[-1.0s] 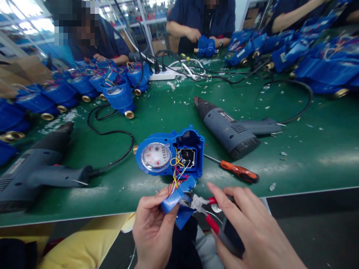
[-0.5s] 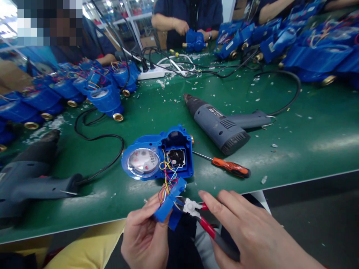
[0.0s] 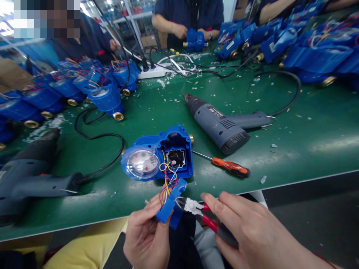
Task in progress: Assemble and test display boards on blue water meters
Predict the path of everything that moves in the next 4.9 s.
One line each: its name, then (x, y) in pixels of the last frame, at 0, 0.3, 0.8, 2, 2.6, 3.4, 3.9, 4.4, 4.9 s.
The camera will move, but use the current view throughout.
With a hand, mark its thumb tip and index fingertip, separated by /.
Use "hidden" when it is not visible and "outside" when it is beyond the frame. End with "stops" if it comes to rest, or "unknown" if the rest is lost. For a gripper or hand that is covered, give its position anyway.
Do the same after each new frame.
red-handled cutting pliers: (203, 213) (214, 198) (202, 215) (228, 210) (219, 209) (222, 218) (227, 219) (213, 207) (206, 197)
blue plastic display board housing: (172, 203) (172, 205) (172, 205) (173, 205) (173, 205) (177, 198) (177, 198) (178, 198) (181, 213)
left hand: (168, 207)/(158, 210) (167, 208)/(159, 211) (170, 208)/(160, 212) (167, 203)/(153, 205) (167, 197)/(150, 198) (164, 207)/(150, 189) (190, 231)/(194, 233) (170, 197)/(164, 188) (172, 197)/(176, 194)
right hand: (226, 226)/(204, 200) (234, 213)/(207, 192) (222, 230)/(200, 195) (251, 212)/(226, 190) (237, 205)/(212, 192) (241, 214)/(213, 200) (241, 214)/(220, 205) (223, 205)/(208, 188) (220, 195)/(201, 179)

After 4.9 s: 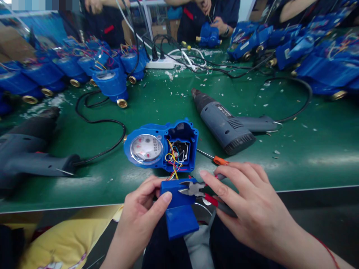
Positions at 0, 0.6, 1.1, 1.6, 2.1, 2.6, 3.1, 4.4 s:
red-handled cutting pliers: (206, 194) (214, 185) (225, 194) (221, 193) (217, 192) (223, 188) (231, 190) (214, 198)
blue plastic display board housing: (179, 206) (179, 209) (179, 206) (180, 211) (177, 210) (178, 211) (174, 203) (179, 193)
left hand: (171, 189)/(174, 187) (167, 189)/(169, 191) (170, 187)/(164, 189) (177, 184)/(162, 192) (174, 182)/(161, 192) (175, 181)/(162, 190) (164, 192)/(156, 190) (176, 191)/(167, 198)
right hand: (220, 193)/(203, 176) (220, 183)/(208, 171) (233, 197)/(225, 176) (230, 190)/(217, 174) (226, 188)/(216, 175) (233, 190)/(217, 174) (244, 195)/(226, 173) (230, 217)/(215, 181)

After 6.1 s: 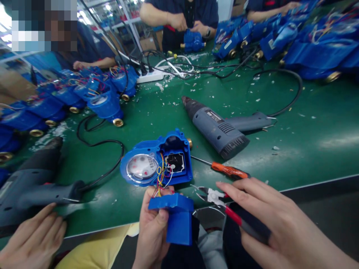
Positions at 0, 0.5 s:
red-handled cutting pliers: (225, 203) (217, 183)
blue plastic display board housing: (175, 215) (178, 223)
left hand: (164, 206)/(160, 193) (169, 210)/(164, 200)
right hand: (247, 213)/(219, 188) (228, 197)/(210, 177)

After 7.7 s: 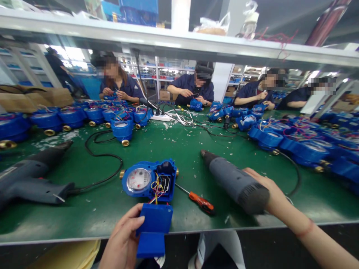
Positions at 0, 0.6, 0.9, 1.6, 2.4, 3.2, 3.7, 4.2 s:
blue plastic display board housing: (154, 228) (157, 233) (152, 234) (155, 232) (159, 230) (159, 232) (162, 229) (162, 230)
gray heat gun: (236, 183) (210, 168) stops
orange-handled screwdriver: (197, 200) (194, 196) (196, 207) (189, 246) (189, 253) (198, 256) (196, 260) (191, 258)
left hand: (145, 212)/(146, 203) (155, 212)/(147, 214) (153, 209)/(141, 216) (154, 208)/(143, 221) (158, 207)/(146, 222) (160, 207)/(149, 215) (162, 206)/(149, 220) (160, 209)/(148, 226)
right hand: (234, 180)/(232, 176) (205, 201)/(199, 189) (197, 211)/(193, 204) outside/(187, 237) outside/(185, 236) outside/(193, 240) outside/(190, 240) outside/(183, 241)

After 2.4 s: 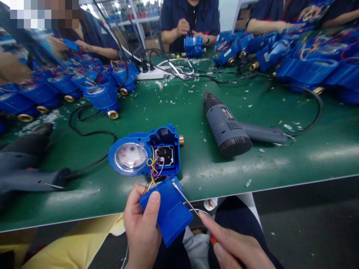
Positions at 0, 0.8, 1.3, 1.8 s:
blue water meter with open compartment: (145, 154) (142, 164) (146, 153) (146, 153)
orange-handled screwdriver: (208, 229) (218, 227) (216, 230) (209, 227)
left hand: (160, 186)/(151, 202) (163, 187)/(154, 193) (166, 185)/(154, 199) (164, 187)/(155, 203)
right hand: (214, 246)/(201, 215) (228, 245)/(210, 212) (223, 245)/(206, 212) (215, 246)/(198, 213)

